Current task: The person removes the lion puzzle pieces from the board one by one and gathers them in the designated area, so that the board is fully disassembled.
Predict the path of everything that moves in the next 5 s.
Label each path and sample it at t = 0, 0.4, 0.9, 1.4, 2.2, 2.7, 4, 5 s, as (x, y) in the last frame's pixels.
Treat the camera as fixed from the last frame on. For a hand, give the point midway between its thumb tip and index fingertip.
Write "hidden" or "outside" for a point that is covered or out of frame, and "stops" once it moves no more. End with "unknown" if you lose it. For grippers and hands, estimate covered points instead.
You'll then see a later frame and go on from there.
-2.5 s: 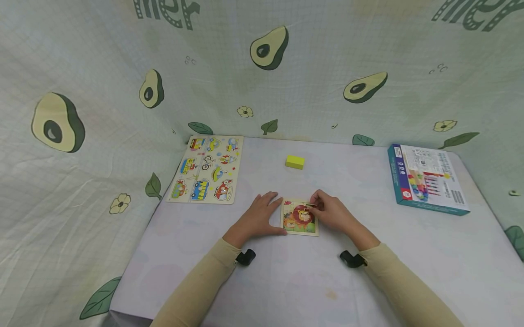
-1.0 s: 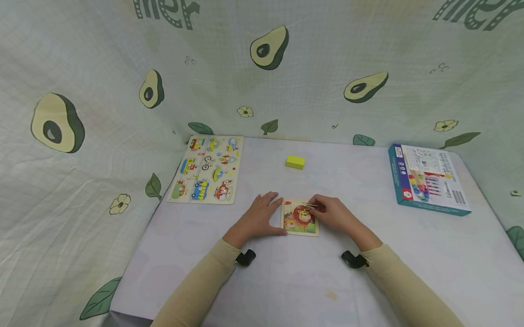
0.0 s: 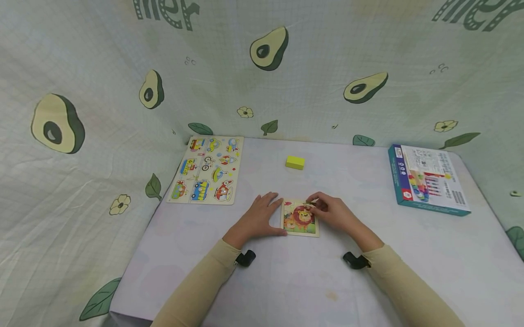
green and red jigsaw piece: (311, 204) (318, 204) (329, 205) (331, 206) (331, 206) (331, 205) hidden hidden
right hand: (311, 208) (319, 207) (332, 206) (333, 207) (333, 206) (334, 205) (317, 207) (304, 210)

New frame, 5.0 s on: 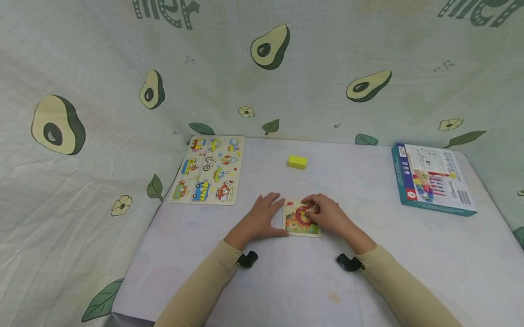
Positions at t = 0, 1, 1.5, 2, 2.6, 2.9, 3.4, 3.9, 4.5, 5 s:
cream jigsaw piece with red mane: (301, 207) (302, 206) (302, 205) (303, 205) (305, 203) (312, 204) (325, 203) (337, 202) (349, 205) (350, 206)
right hand: (306, 210) (304, 208) (304, 208) (306, 208) (308, 205) (315, 204) (331, 204) (344, 203) (354, 207) (355, 207)

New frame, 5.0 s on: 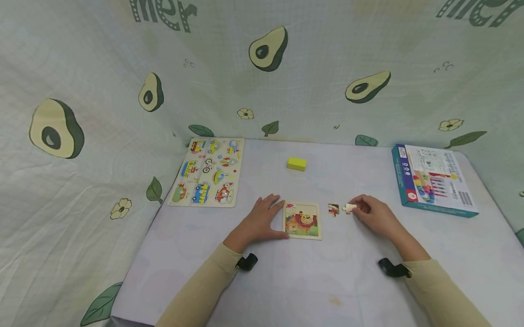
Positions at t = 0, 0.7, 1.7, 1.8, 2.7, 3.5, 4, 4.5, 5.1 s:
right hand: (355, 209) (355, 209) (355, 208) (354, 208) (335, 208) (314, 208) (302, 209) (295, 211) (293, 211)

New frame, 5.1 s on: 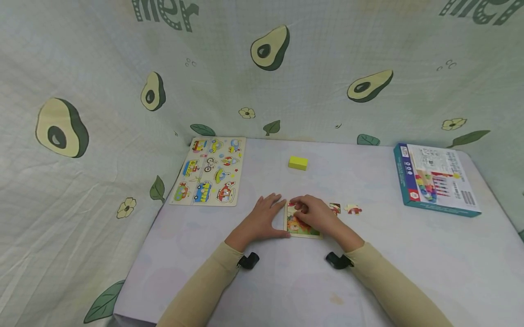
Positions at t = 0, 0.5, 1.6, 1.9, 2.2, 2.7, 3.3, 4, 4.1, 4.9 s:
cream jigsaw piece with red logo: (292, 208) (291, 207) (294, 206) (295, 205) (296, 204) (304, 201) (315, 208) (332, 208) (337, 208) (361, 208)
right hand: (295, 210) (294, 211) (293, 208) (293, 208) (294, 207) (301, 205) (317, 207) (338, 207) (343, 207) (366, 206)

